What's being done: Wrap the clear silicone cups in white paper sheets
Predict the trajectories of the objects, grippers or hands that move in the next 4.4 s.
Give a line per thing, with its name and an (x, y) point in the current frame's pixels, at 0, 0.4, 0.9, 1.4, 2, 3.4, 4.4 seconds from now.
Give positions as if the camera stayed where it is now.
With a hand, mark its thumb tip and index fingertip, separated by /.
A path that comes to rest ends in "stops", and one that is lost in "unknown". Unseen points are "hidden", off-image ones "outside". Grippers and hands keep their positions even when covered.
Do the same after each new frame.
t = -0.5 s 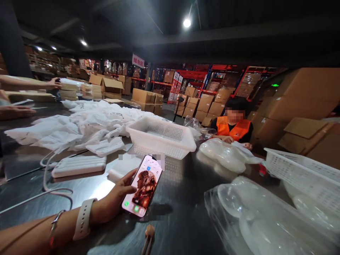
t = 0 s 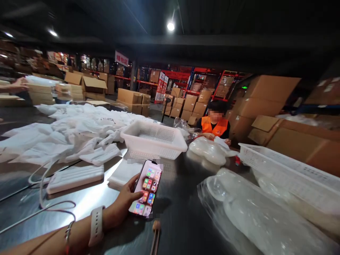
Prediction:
smartphone: (146, 188) (140, 189) (143, 188) (144, 187) (143, 186) hidden (139, 207)
pink earbud case: hidden hidden (179, 239) (171, 234) (179, 236) (170, 227) (156, 244)
left hand: (145, 191)/(147, 173) (146, 189)/(147, 173) (141, 195)/(149, 174) (145, 188)/(149, 175) (145, 183)/(148, 176) unknown

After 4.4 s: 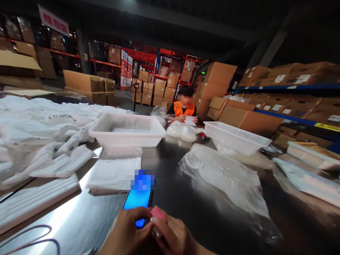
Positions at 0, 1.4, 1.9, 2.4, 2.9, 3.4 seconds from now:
pink earbud case: (157, 221) (160, 215) (160, 216) (164, 211) stops
right hand: (158, 237)/(152, 219) (158, 227)/(156, 211) (158, 226)/(156, 211) (161, 220)/(161, 200) (161, 222)/(159, 201) (162, 222)/(159, 201)

